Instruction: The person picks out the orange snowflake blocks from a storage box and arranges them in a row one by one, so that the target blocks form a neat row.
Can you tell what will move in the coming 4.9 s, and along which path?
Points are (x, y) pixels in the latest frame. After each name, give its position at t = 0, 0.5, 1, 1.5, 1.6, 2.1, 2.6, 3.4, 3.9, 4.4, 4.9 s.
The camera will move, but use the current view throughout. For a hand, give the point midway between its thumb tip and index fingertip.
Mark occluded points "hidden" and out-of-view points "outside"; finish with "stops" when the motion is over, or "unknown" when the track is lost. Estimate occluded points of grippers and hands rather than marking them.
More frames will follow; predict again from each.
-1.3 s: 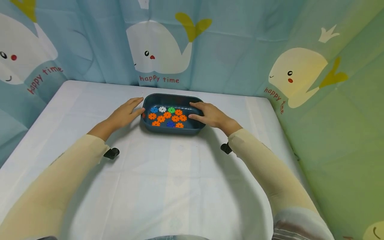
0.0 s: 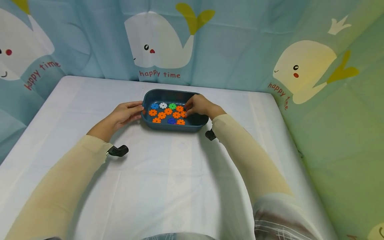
orange snowflake block: (184, 114) (183, 114) (183, 114) (183, 113) (183, 113) (184, 113) (186, 112) (194, 108) (201, 103) (207, 103) (212, 102)
right hand: (192, 111) (191, 113) (191, 113) (192, 113) (191, 113) (193, 112) (194, 110) (203, 106) (209, 102) (217, 101) (222, 101)

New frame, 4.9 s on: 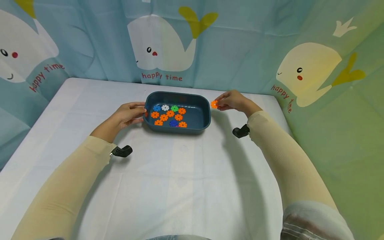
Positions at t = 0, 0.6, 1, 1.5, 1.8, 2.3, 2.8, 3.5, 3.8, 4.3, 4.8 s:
orange snowflake block: (214, 105) (217, 108) (216, 110) (218, 112) stops
right hand: (224, 103) (226, 107) (226, 109) (226, 111) (227, 111) (226, 108) (216, 101) (203, 108) (197, 113) (191, 120) (190, 122)

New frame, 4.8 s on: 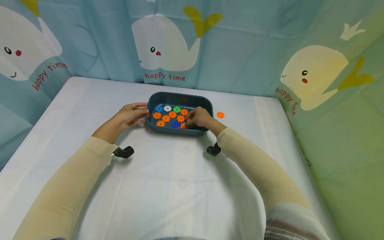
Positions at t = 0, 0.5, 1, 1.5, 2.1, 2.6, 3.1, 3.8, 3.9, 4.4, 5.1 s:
orange snowflake block: (184, 125) (184, 125) (184, 124) (185, 124) (188, 122) (196, 118) (203, 114) (215, 114) (216, 114) (221, 115) (228, 117)
right hand: (193, 123) (193, 125) (193, 124) (194, 123) (197, 120) (205, 116) (212, 113) (223, 112) (225, 112) (230, 114) (236, 115)

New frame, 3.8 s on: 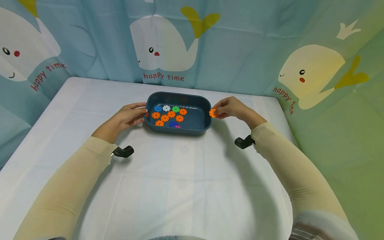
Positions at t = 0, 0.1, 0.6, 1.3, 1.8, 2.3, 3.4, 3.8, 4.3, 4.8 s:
orange snowflake block: (213, 113) (214, 113) (220, 115) (226, 116) stops
right hand: (222, 112) (223, 112) (229, 113) (235, 115) (237, 114) (238, 115) (218, 102) (207, 101) (198, 103) (193, 105)

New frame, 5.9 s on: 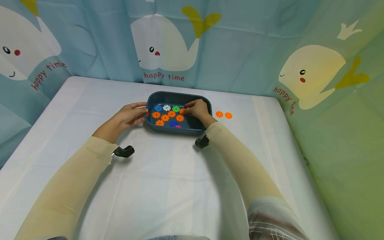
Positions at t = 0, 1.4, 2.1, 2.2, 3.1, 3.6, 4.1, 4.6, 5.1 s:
orange snowflake block: (183, 111) (184, 110) (186, 111) (187, 111) (197, 107) (203, 105) (210, 104) (215, 104) (222, 105)
right hand: (192, 108) (193, 110) (194, 110) (194, 110) (206, 105) (211, 103) (218, 102) (224, 102) (232, 103)

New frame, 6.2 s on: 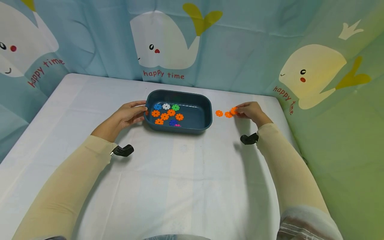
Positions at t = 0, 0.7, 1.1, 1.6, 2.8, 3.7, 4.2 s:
right hand: (243, 109) (246, 113) (246, 113) (242, 108) (203, 105) (191, 111) (189, 113)

